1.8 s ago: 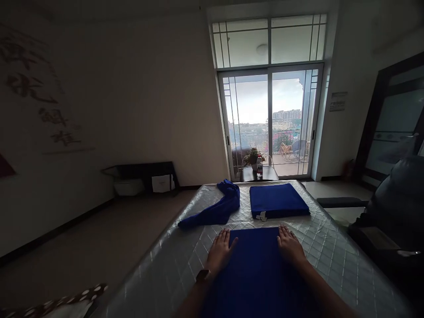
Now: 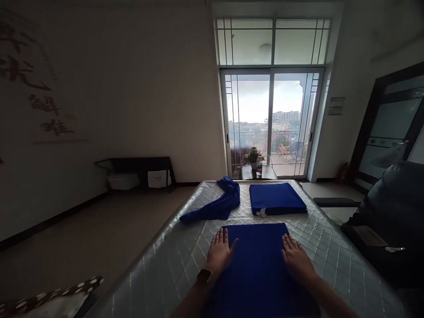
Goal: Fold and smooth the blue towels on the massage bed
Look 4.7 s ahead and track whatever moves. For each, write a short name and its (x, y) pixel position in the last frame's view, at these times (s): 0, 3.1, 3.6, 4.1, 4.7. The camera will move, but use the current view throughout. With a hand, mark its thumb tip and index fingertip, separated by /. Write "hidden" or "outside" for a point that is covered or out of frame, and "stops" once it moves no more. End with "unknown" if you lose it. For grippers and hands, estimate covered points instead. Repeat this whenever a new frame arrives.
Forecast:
left hand: (239, 239)/(229, 230) (285, 305)/(285, 271) (242, 283)/(242, 261) (235, 277)/(227, 260) (266, 259)/(263, 241)
right hand: (283, 252)/(283, 240) (291, 300)/(287, 278) unknown

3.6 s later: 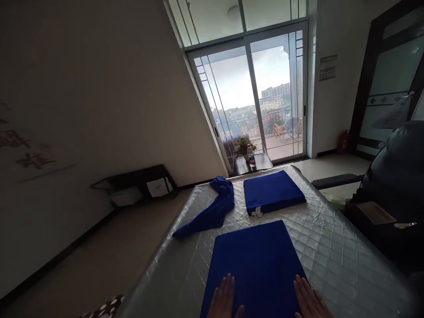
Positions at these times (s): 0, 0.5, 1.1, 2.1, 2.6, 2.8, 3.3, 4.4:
left hand: (240, 301)/(234, 282) (231, 297)/(223, 276) (264, 269)/(258, 248) (225, 260)/(214, 251) (275, 237)/(270, 226) (248, 241)/(242, 231) (229, 245)/(221, 236) (238, 254)/(237, 238)

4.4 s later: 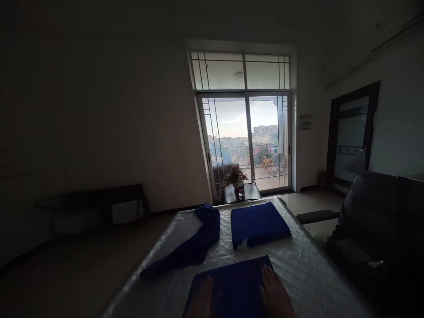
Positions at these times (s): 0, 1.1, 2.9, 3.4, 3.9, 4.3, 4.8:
blue towel: (235, 293) (235, 293) hidden hidden (266, 270) (252, 197) (259, 215)
left hand: (220, 295)/(220, 274) outside/(258, 298) unknown
right hand: (261, 288)/(260, 269) outside/(269, 309) unknown

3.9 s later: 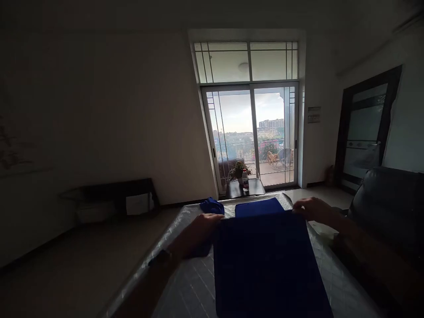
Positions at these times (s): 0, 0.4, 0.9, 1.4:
blue towel: (268, 269) (255, 192) (262, 207) (263, 209)
right hand: (292, 208)/(294, 213) (285, 187)/(283, 188) (290, 224)/(286, 224) (287, 227)/(284, 222)

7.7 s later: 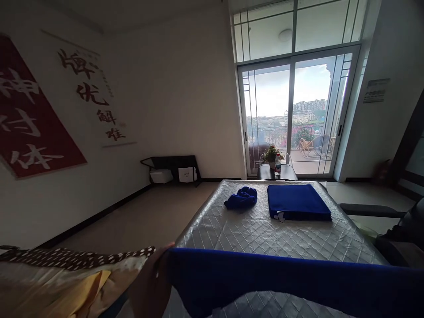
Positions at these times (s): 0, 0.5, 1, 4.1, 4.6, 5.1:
blue towel: hidden hidden (270, 283) (281, 261) stops

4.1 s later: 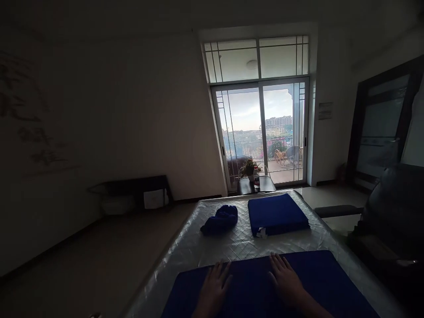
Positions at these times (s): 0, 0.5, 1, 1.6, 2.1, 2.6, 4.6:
left hand: (230, 277)/(230, 263) (193, 280)/(202, 271) (192, 264)/(194, 265) (259, 271)/(258, 258) (199, 277)/(208, 266) (236, 265)/(236, 255) (198, 281)/(195, 268)
right hand: (268, 271)/(268, 256) (308, 256)/(301, 250) (307, 245)/(303, 248) (260, 268)/(258, 255) (321, 257)/(318, 247) (301, 253)/(297, 243) (315, 260)/(312, 247)

